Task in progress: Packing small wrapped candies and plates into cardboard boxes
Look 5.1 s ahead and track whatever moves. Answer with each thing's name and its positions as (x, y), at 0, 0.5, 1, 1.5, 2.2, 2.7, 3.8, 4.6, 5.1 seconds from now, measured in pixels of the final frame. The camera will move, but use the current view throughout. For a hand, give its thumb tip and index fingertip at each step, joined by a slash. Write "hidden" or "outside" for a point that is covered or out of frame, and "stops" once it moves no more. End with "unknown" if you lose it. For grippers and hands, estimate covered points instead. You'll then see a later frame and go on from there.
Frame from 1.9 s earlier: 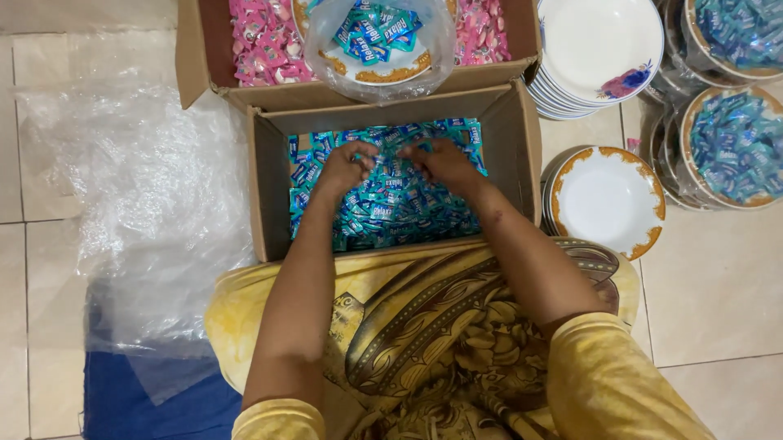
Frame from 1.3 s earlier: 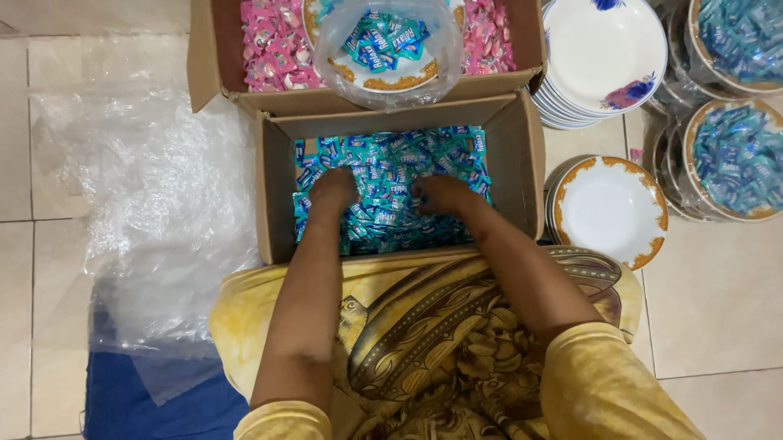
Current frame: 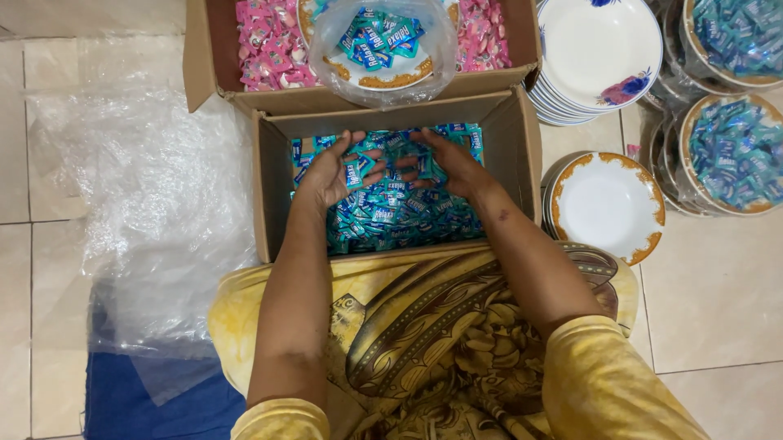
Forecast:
handful of blue wrapped candies: (357, 171) (363, 132) hidden hidden hidden hidden hidden hidden hidden
handful of blue wrapped candies: (425, 165) (438, 130) hidden hidden hidden hidden hidden hidden hidden
left hand: (349, 133)/(364, 134) (364, 127)/(378, 99) (337, 112)/(350, 97) (378, 202)/(366, 162) (372, 169)/(372, 160) (356, 149)/(364, 147) (363, 165)/(359, 153) (356, 31)/outside (358, 187)/(372, 171)
right hand: (425, 129)/(409, 137) (431, 99)/(413, 100) (446, 72)/(427, 64) (420, 186)/(399, 158) (414, 165)/(394, 165) (421, 194)/(417, 187) (403, 189)/(408, 190) (422, 28)/outside (411, 192)/(392, 177)

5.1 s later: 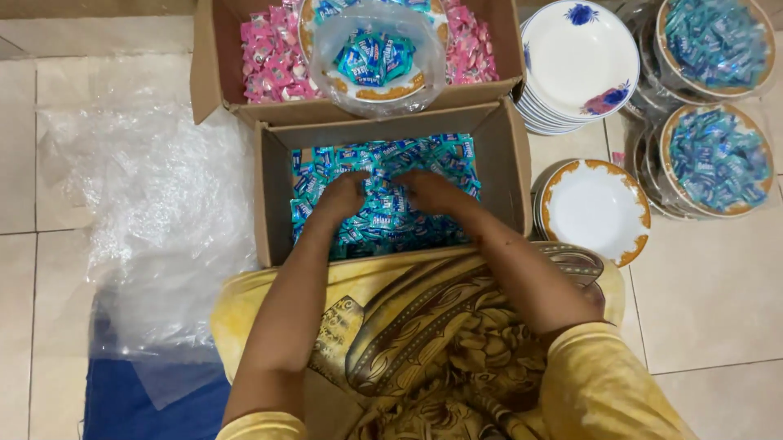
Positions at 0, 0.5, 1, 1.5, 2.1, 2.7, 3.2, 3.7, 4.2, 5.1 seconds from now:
handful of blue wrapped candies: hidden hidden (406, 168) (412, 154) (418, 164) (418, 165) (418, 166) (410, 183) (403, 197) hidden
left hand: (357, 191)/(370, 175) (362, 203)/(365, 202) (357, 158)/(359, 157) (351, 144)/(357, 143) (363, 171)/(368, 162) (368, 170)/(374, 164) (351, 138)/(367, 146) (361, 198)/(359, 182) (361, 182)/(357, 180) (362, 34)/(335, 9)
right hand: (408, 195)/(390, 181) (404, 214)/(397, 204) (407, 161)/(395, 159) (415, 138)/(400, 138) (413, 168)/(406, 164) (400, 202)/(408, 193) (418, 150)/(410, 164) (400, 212)/(396, 198) (397, 202)/(397, 198) (416, 14)/(418, 2)

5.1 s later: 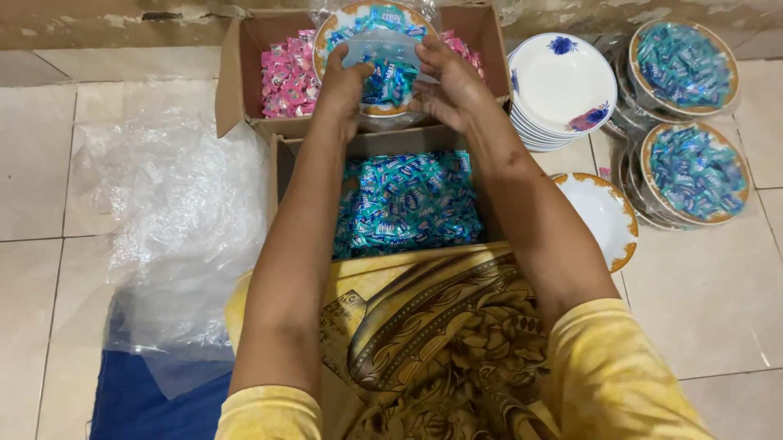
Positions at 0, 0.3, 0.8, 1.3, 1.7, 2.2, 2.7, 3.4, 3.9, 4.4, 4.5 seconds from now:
handful of blue wrapped candies: hidden hidden hidden hidden (366, 184) (361, 191) (366, 194) (364, 191) (361, 188) (356, 195) (360, 199)
handful of blue wrapped candies: hidden hidden hidden hidden (416, 185) (416, 191) (415, 195) (420, 189) (423, 185) (423, 191) (425, 198)
left hand: (370, 65)/(347, 45) (359, 170)/(357, 159) (375, 222)/(381, 208) (369, 193)/(368, 194) (365, 181)/(356, 173) (353, 191)/(367, 179) (372, 185)/(369, 186) (389, 225)/(382, 218) (372, 181)/(364, 173) (352, 167)/(364, 177) (357, 172)/(366, 181)
right hand: (416, 47)/(418, 38) (425, 151)/(421, 148) (408, 233)/(395, 216) (404, 203)/(403, 203) (408, 176)/(412, 176) (408, 206)/(410, 193) (405, 184)/(405, 186) (408, 224)/(409, 210) (413, 166)/(414, 173) (418, 178)/(404, 178) (419, 186)/(407, 185)

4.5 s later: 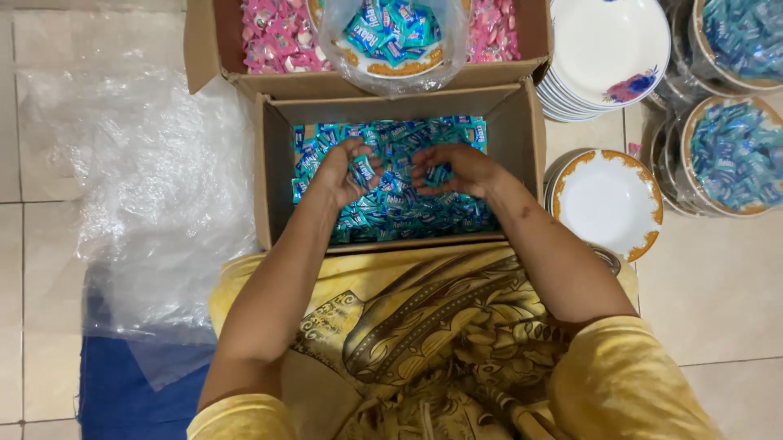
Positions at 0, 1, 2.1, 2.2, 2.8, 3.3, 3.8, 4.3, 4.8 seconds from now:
handful of blue wrapped candies: hidden hidden (375, 155) (371, 155) (370, 163) (369, 170) (366, 154) (372, 159) (369, 169)
left hand: (359, 139)/(369, 149) (359, 188)/(374, 164) (373, 144)/(385, 133) (372, 143)/(384, 130) (379, 184)/(373, 180) (379, 163)/(377, 151) (367, 133)/(378, 133) (390, 161)/(386, 158) (382, 155)/(385, 152)
right hand: (431, 161)/(417, 159) (421, 189)/(403, 167) (416, 143)/(410, 150) (418, 133)/(410, 145) (404, 197)/(408, 192) (412, 190)/(415, 190) (430, 181)/(404, 155) (403, 183)/(401, 171) (418, 156)/(414, 160)

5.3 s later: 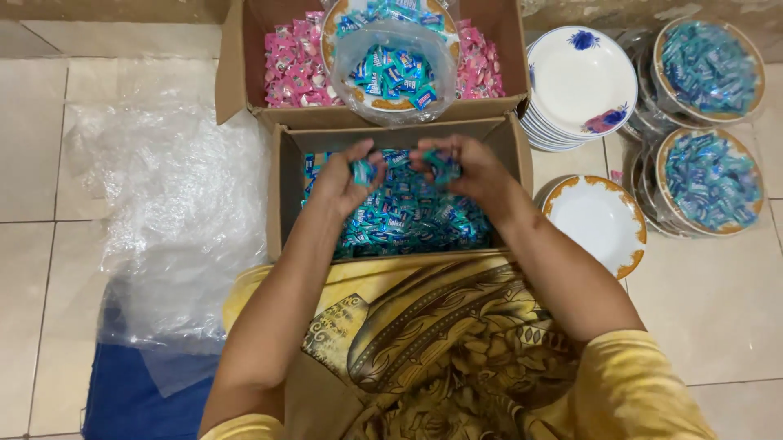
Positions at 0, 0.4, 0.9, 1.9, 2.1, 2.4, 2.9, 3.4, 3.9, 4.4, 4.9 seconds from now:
handful of blue wrapped candies: hidden hidden hidden hidden hidden hidden hidden hidden (378, 187) (375, 201) (373, 214)
handful of blue wrapped candies: hidden hidden hidden hidden hidden hidden hidden hidden (460, 187) (448, 182) (435, 178)
left hand: (366, 150)/(371, 146) (358, 121)/(372, 107) (357, 168)/(365, 155) (367, 199)/(373, 175) (373, 213)/(374, 203) (378, 186)/(383, 180) (363, 171)/(372, 164) (380, 207)/(376, 198) (376, 197)/(370, 178) (398, 231)/(394, 221) (382, 209)/(375, 204)
right hand: (440, 140)/(421, 143) (421, 86)/(407, 81) (409, 91)/(399, 86) (422, 210)/(406, 185) (420, 223)/(405, 212) (411, 203)/(420, 203) (417, 167)/(417, 164) (410, 214)/(404, 206) (469, 153)/(441, 156) (408, 220)/(408, 206) (408, 234)/(405, 219)

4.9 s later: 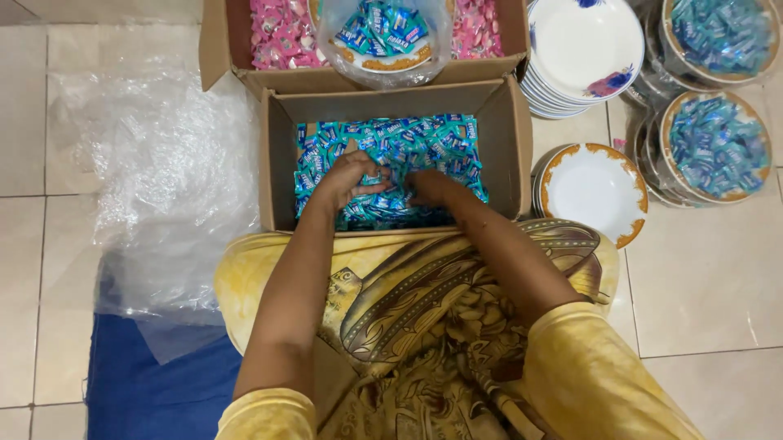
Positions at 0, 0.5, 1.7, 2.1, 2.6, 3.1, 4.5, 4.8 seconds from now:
handful of blue wrapped candies: (371, 178) (360, 134) hidden hidden hidden hidden hidden hidden
handful of blue wrapped candies: (435, 138) (420, 132) hidden hidden hidden hidden hidden hidden
handful of blue wrapped candies: hidden hidden hidden (368, 150) (354, 141) hidden hidden (358, 159)
handful of blue wrapped candies: hidden hidden hidden (430, 148) (419, 134) hidden hidden (427, 158)
left hand: (380, 173)/(373, 168) (364, 115)/(366, 105) (377, 173)/(380, 176) (378, 146)/(379, 154) (358, 125)/(360, 130) (377, 172)/(366, 152) (379, 183)/(369, 172) (368, 166)/(366, 158)
right hand: (408, 203)/(405, 188) (413, 127)/(417, 128) (413, 183)/(420, 175) (422, 131)/(416, 145) (441, 92)/(409, 110) (417, 187)/(415, 164) (408, 178)/(419, 166) (414, 163)/(420, 160)

